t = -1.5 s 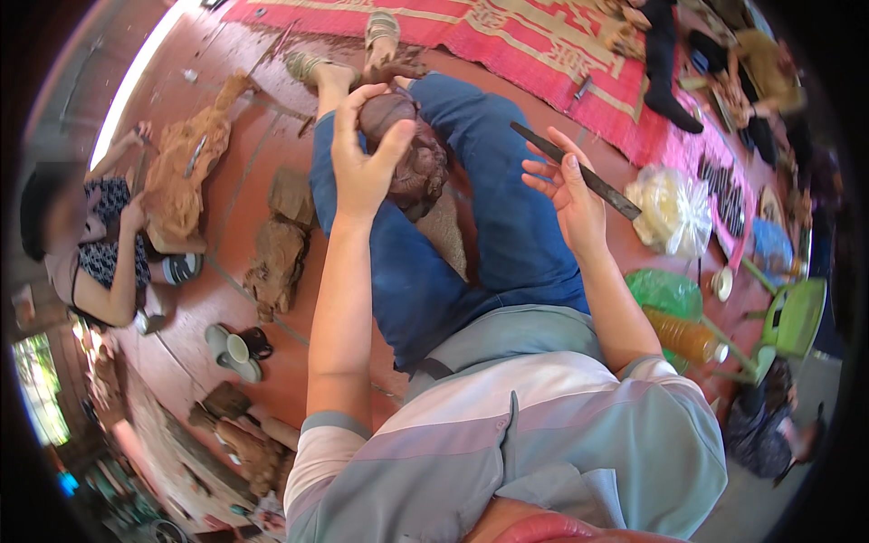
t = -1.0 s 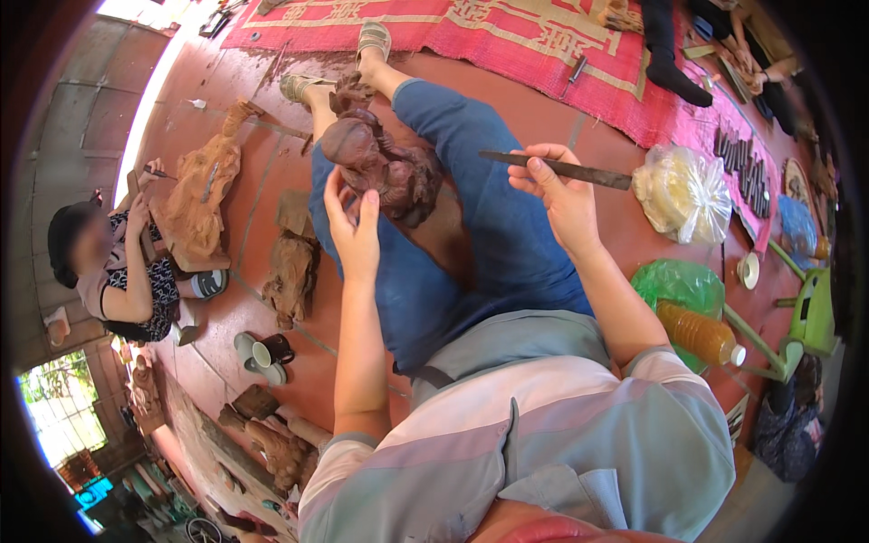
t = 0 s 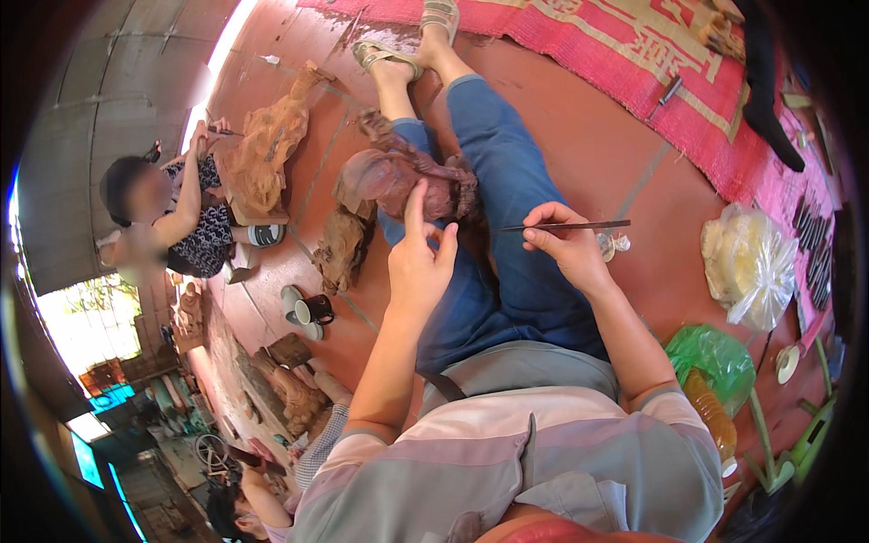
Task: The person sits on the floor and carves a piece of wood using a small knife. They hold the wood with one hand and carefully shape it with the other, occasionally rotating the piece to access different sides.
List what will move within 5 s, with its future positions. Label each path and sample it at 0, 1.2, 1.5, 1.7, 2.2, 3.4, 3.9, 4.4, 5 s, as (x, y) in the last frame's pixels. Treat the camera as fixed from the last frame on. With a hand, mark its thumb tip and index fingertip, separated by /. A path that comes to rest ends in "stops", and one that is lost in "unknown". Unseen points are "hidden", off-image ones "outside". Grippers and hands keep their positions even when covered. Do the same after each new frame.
dark reddish carved wooden statue: (407, 183) (407, 183) (407, 183) (443, 173) (434, 179) (395, 182) (408, 187) (413, 186) (415, 180)
long flat metal blade: (566, 227) (326, 240) (343, 204) stops
small thin carving tool: hidden (369, 122) (369, 122) (369, 122) (361, 123) hidden (478, 171) (455, 180) (468, 177)
left hand: (454, 230)/(418, 184) (357, 255)/(354, 248) (355, 218)/(357, 214) (346, 186)/(345, 186) (387, 121)/(386, 120) (449, 194)/(354, 169) (415, 170)/(392, 137) (421, 179)/(391, 137) (420, 176)/(394, 141)
right hand: (527, 233)/(528, 224) (455, 262)/(443, 245) (527, 207)/(530, 207) (545, 211)/(547, 208) (540, 207)/(538, 205) (549, 166)/(531, 152) (495, 172)/(493, 165) (475, 193)/(467, 183) (480, 192)/(474, 183)

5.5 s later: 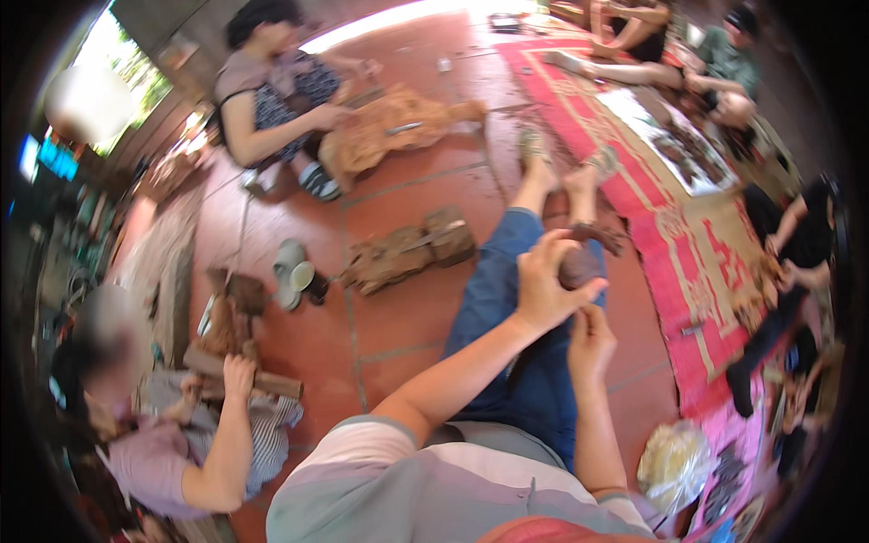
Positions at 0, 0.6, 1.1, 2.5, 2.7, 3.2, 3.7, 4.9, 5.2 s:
dark reddish carved wooden statue: (581, 265) (587, 258) (593, 254) (585, 262) (563, 260) (560, 270) (563, 273) stops
small thin carving tool: hidden hidden hidden hidden hidden (571, 289) (578, 315) (573, 309) (575, 301)
left hand: (599, 284)/(574, 246) (602, 285)/(582, 244) (610, 285)/(585, 245) (598, 288)/(581, 246) (581, 279)/(563, 242) (580, 276)/(562, 239) (579, 276)/(563, 240) stops

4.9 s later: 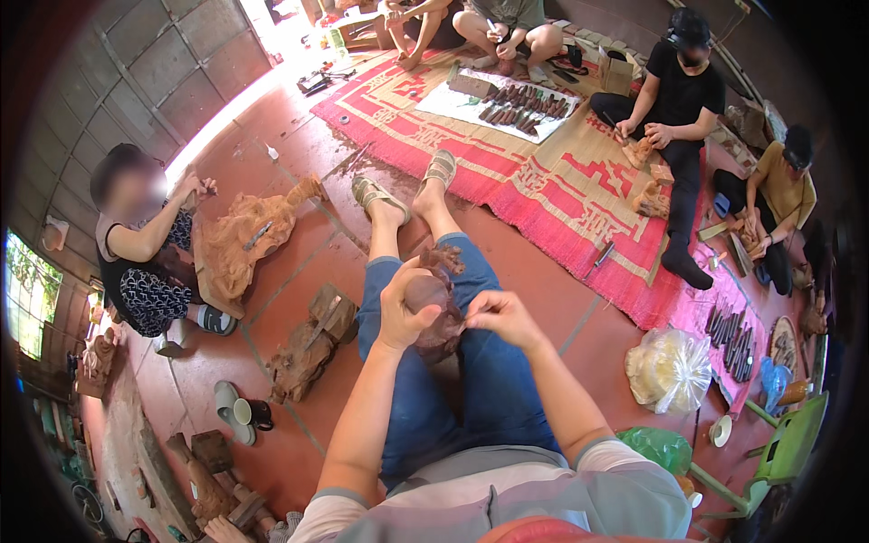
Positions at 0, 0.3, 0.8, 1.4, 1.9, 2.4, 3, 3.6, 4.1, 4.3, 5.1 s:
small thin carving tool: (462, 324) (462, 314) (464, 319) (459, 322) (448, 321) (434, 330) (447, 317) (440, 323) (443, 317) (463, 323) (458, 311)
left hand: (441, 309)/(429, 278) (441, 304)/(415, 269) (443, 300)/(412, 270) (423, 298)/(405, 269) (422, 298)/(408, 271) (421, 299)/(409, 274) (423, 294)/(410, 269) (423, 297)/(407, 270) (430, 290)/(414, 262) (425, 296)/(409, 268) (418, 296)/(416, 266)
right hand: (469, 321)/(470, 317) (467, 312)/(468, 310) (469, 316)/(469, 313) (465, 321)/(467, 320) (454, 319)/(456, 317) (441, 325)/(444, 321) (452, 308)/(452, 308) (446, 329)/(451, 332) (452, 321)/(456, 322) (466, 322)/(470, 323) (466, 308)/(470, 306)

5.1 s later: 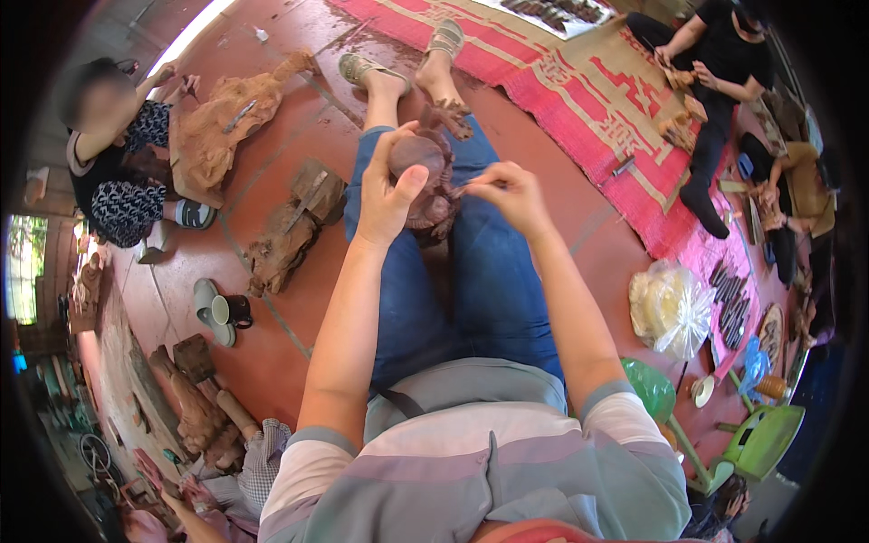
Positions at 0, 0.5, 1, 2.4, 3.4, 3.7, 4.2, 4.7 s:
dark reddish carved wooden statue: (428, 176) (421, 181) (424, 181) (414, 179) (446, 163) (434, 185) stops
small thin carving tool: (460, 191) (488, 196) (517, 200) (504, 144) (526, 122) (447, 105) (496, 107) (456, 109)
left hand: (416, 163)/(414, 131) (368, 182)/(395, 157) (438, 263)/(415, 219) (436, 172)/(403, 128) (475, 134)/(421, 79) (457, 147)/(422, 99) (457, 152)/(426, 104) (449, 149)/(421, 105)
right hand: (470, 189)/(474, 186) (441, 215)/(435, 212) (532, 207)/(531, 200) (522, 156)/(521, 139) (542, 137)/(543, 125) (474, 93)/(467, 85) (508, 107)/(508, 103) (473, 120)/(470, 110)

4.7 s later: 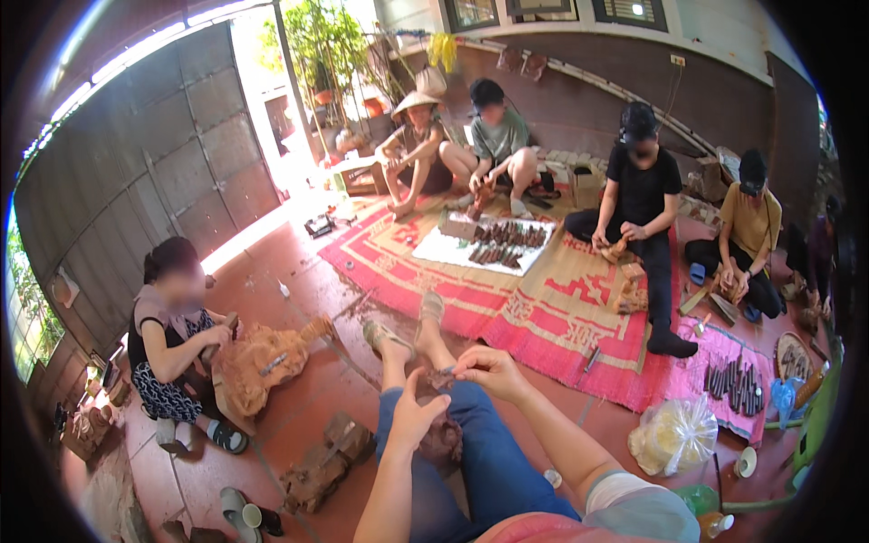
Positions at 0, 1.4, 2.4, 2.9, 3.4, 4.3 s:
dark reddish carved wooden statue: (439, 425) (440, 431) (455, 411) (439, 410) (447, 427) (444, 421)
small thin carving tool: (447, 372) (459, 372) (450, 375) (446, 377) (471, 369) (461, 382)
right hand: (458, 377)/(456, 371) (476, 366)/(475, 365) (522, 347)/(518, 330) (462, 368)/(459, 365) (476, 370)/(475, 366) (475, 366)/(473, 363)

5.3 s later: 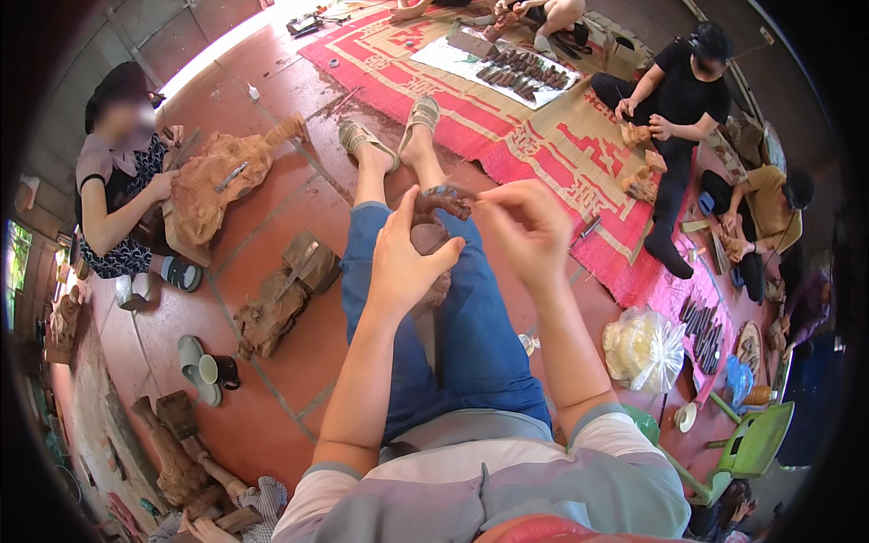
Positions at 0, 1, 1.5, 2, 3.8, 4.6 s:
dark reddish carved wooden statue: (433, 254) (430, 255) (431, 254) (428, 261) (420, 267) (407, 267)
small thin carving tool: (462, 200) (446, 200) (502, 183) (488, 195) (527, 240) (461, 259)
left hand: (458, 245)/(412, 190) (460, 245)/(415, 189) (457, 243)/(412, 190) (452, 245)/(411, 192) (435, 277)/(459, 224) (421, 262)/(414, 228)
right hand: (495, 203)/(497, 194) (471, 206)/(474, 198) (508, 198)/(514, 196) (501, 196)/(501, 194) (537, 247)/(529, 240) (473, 269)/(469, 256)

